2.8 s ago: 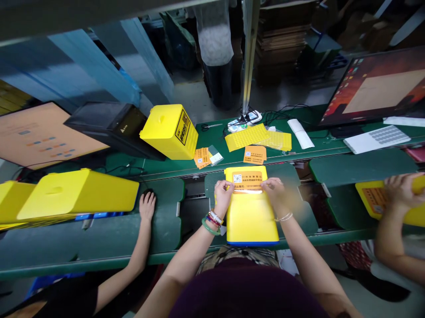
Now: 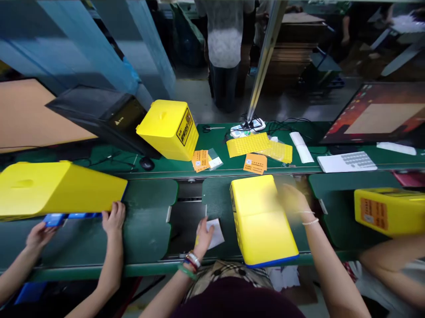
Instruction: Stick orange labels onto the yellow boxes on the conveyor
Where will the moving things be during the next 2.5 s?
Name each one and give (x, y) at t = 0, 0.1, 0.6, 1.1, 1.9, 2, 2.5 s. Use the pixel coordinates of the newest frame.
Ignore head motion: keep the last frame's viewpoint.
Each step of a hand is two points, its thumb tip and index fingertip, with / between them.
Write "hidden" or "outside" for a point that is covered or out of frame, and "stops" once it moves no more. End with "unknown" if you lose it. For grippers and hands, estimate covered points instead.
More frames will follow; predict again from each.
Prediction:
orange label: (255, 163) (255, 163) (256, 164) (255, 157) (218, 214) (220, 212) (262, 215)
left hand: (217, 227)/(215, 216) (215, 231)/(215, 225) (216, 227)/(217, 226) (220, 205)/(223, 204) (234, 238)/(239, 239) (234, 241)/(239, 240) (198, 240)/(198, 243)

